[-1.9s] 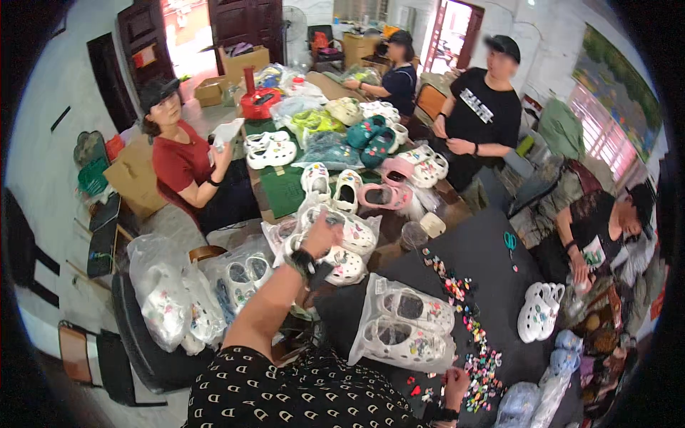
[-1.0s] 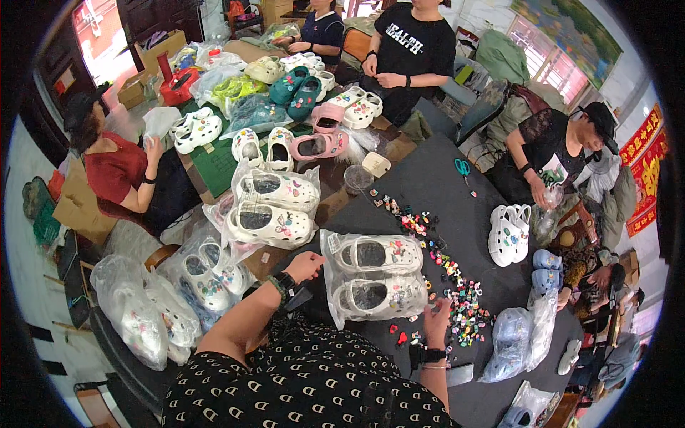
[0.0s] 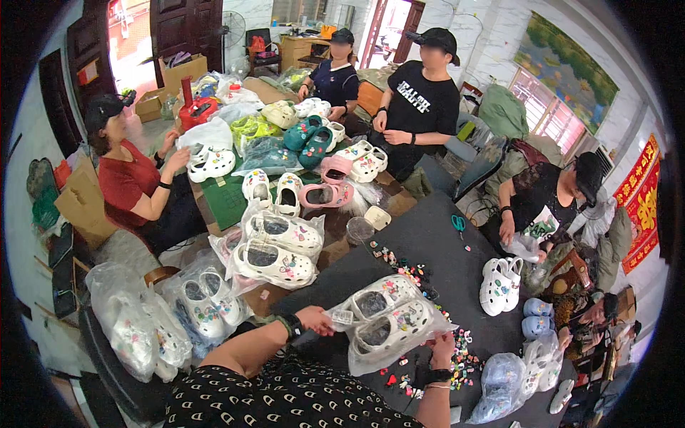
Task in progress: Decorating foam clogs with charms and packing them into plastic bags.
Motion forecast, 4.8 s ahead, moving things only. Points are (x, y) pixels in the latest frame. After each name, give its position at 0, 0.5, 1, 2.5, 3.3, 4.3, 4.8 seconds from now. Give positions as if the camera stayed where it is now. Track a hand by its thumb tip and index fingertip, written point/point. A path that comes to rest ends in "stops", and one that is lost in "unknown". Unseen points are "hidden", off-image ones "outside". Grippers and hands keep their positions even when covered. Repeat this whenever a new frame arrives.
clear plastic bag: (390, 319) (386, 323) (386, 325) (381, 328) (378, 323) (368, 325) (377, 320)
left hand: (332, 321)/(333, 324) (328, 316)/(323, 326) (326, 337)/(322, 346) (325, 332)/(318, 340) (315, 315)/(310, 324) (343, 366)/(341, 363) (364, 337)/(373, 316)
right hand: (435, 332)/(435, 332) (430, 337)/(438, 329) (328, 346)/(333, 336) (340, 354)/(344, 350) (367, 379)/(372, 379) (362, 380)/(376, 382) (381, 356)/(381, 365)

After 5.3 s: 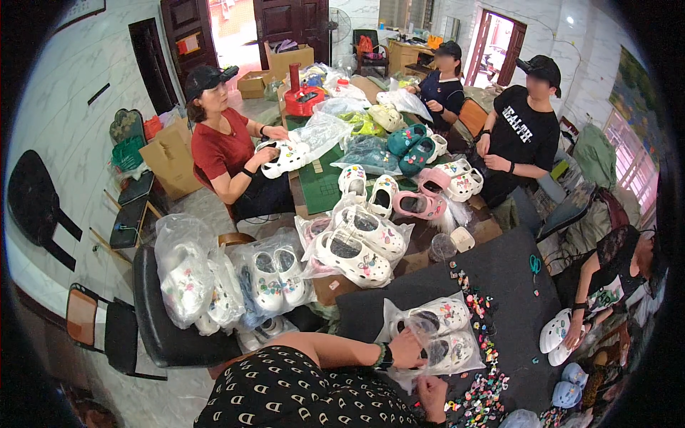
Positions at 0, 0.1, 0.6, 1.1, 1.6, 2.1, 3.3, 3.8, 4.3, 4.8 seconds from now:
white foam clog with charms: (437, 317) (437, 317) (437, 314) (454, 334) (445, 352) (443, 337) (427, 321) (412, 317) stops
white foam clog with charms: (444, 351) (444, 351) (444, 349) (427, 371) (411, 377) (414, 373) (414, 358) (412, 356) (407, 353) (407, 353)
clear plastic bag: (431, 337) (432, 337) (432, 336) (431, 349) (422, 357) (442, 368) (515, 382) (442, 357) (426, 392) (496, 363)
left hand: (423, 358)/(426, 337) (423, 359)/(428, 336) (423, 338)/(423, 334) (420, 345)/(427, 342) (402, 346)/(408, 345) (394, 332)/(407, 329) (399, 330)/(403, 320) (431, 350)/(436, 344) (423, 388)/(439, 384) (454, 343)/(473, 317)
right hand: (421, 376)/(417, 383) (414, 378)/(413, 384) (432, 379)/(429, 381) (482, 387)/(486, 380) (469, 385)/(460, 388) (463, 395)/(477, 391) (501, 423)/(515, 418) (420, 402)/(425, 389) (426, 403)/(453, 372) (489, 384)/(507, 376)

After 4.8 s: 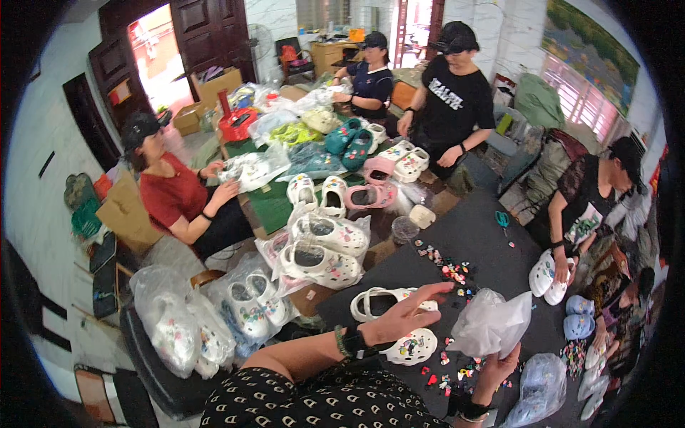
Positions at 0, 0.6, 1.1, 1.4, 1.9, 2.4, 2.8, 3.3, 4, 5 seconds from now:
clear plastic bag: (490, 323) (427, 336) (425, 338) (430, 336) (450, 330) (459, 303) (441, 301) (369, 280) hidden hidden
left hand: (438, 317)/(449, 288) (422, 331)/(430, 316) (429, 341)/(438, 306) (421, 338)/(446, 310) (437, 350)/(455, 309) (450, 322)/(448, 306) (432, 315)/(428, 298) (356, 278)/(360, 261) (399, 313)/(393, 312) (386, 305)/(381, 303)
right hand: (491, 345)/(506, 333) (423, 369)/(424, 355) (424, 359)/(448, 328) (422, 375)/(463, 323) (459, 348)/(471, 333) (450, 335)/(460, 328) (420, 349)/(417, 329) (433, 347)/(433, 338) (429, 356)/(429, 349) (420, 361)/(428, 347)

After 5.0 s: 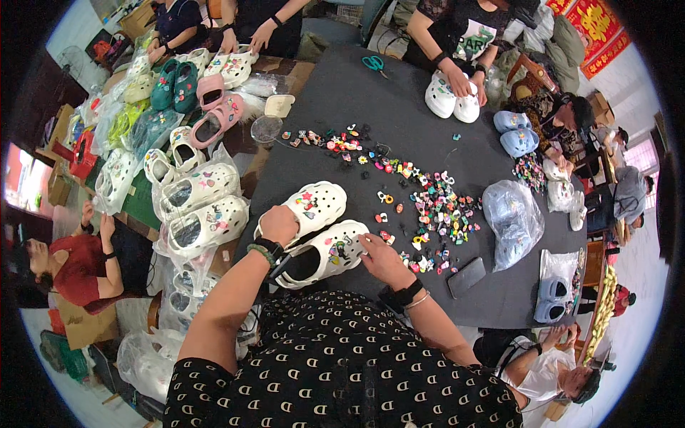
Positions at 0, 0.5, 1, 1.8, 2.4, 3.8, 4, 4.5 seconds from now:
small shoe charm: hidden hidden hidden hidden hidden (373, 221) (362, 222) (336, 206)
left hand: (292, 221)/(286, 221) (293, 229)/(287, 217) (303, 253)/(305, 253) (319, 251)/(320, 252) (328, 247)/(329, 255) (298, 213)/(285, 223) (302, 218)/(288, 224) (305, 218)/(289, 223)
right hand: (363, 256)/(361, 237) (386, 266)/(385, 253) (414, 268)/(416, 265) (396, 235)/(405, 223) (383, 221)/(384, 211) (376, 224)/(377, 218) (366, 225)/(366, 219) (339, 209)/(340, 204)

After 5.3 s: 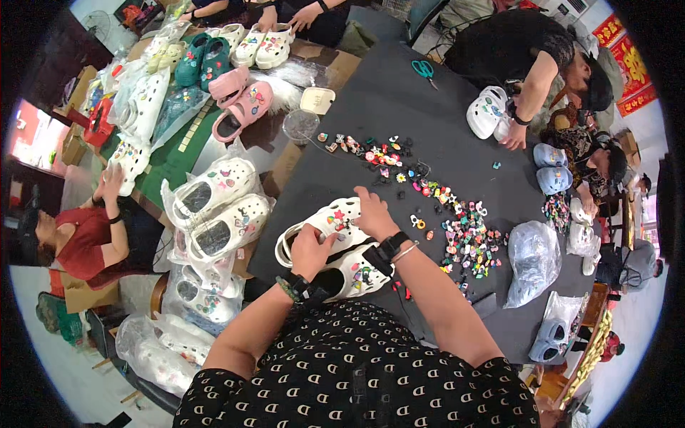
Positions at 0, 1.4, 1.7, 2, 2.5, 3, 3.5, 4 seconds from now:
white foam clog with charms: (323, 227) (317, 217) (323, 217) (311, 217) (326, 215) (331, 225) (237, 154) (159, 122)
white foam clog with charms: (351, 274) (351, 274) (351, 274) (351, 274) (351, 274) (348, 271) (257, 207) (176, 136)
clear plastic bag: hidden hidden hidden hidden (309, 226) (313, 233) (212, 176) hidden
left hand: (337, 236)/(318, 237) (316, 221)/(300, 224) (320, 222)/(305, 223) (311, 219)/(296, 222) (323, 248)/(310, 231) (320, 260)/(318, 250) (238, 206)/(228, 194) (167, 147)/(160, 147)
right hand: (357, 220)/(357, 191) (344, 208)/(351, 182) (348, 209)/(359, 180) (342, 191)/(349, 180) (351, 206)/(357, 202) (395, 222)/(399, 217) (411, 248)/(414, 235) (415, 251)/(417, 237)

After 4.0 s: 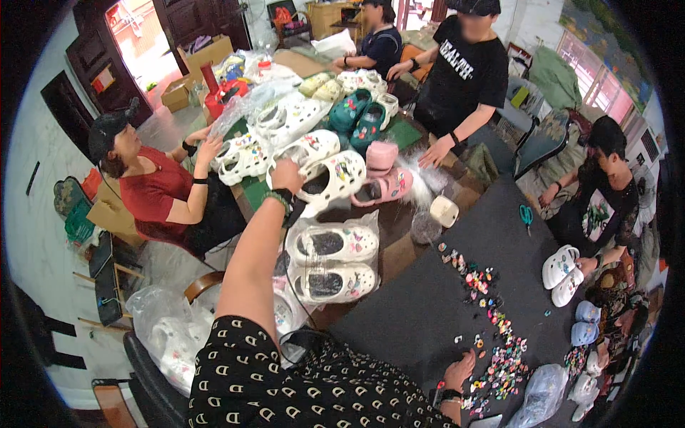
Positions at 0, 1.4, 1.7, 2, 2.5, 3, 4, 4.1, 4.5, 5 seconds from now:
white foam clog with charms: (308, 152) hidden hidden hidden hidden hidden (292, 186) stops
bagged pair of white clogs: (332, 262) (450, 332) (474, 379) (502, 409) (568, 423) (545, 424) hidden hidden hidden hidden
bagged pair of white clogs: (166, 337) (166, 337) (166, 337) (166, 337) (166, 337) (166, 337) (166, 337) (166, 337) (171, 340) (175, 347)
left hand: (304, 179)/(297, 174) (438, 348)/(458, 349) (489, 391)/(499, 393) (526, 422)/(541, 415) (522, 394)/(534, 383) (475, 382)/(484, 374) (246, 324)/(223, 306) (209, 324)/(177, 310) (186, 325)/(160, 315) (207, 308)/(188, 301)
right hand: (457, 365)/(464, 355) (452, 385)/(510, 356) (472, 419)/(523, 395) outside/(525, 425) outside outside (482, 381)/(485, 375) (474, 375)/(476, 368) (449, 352)/(446, 346) (432, 361)/(429, 357)

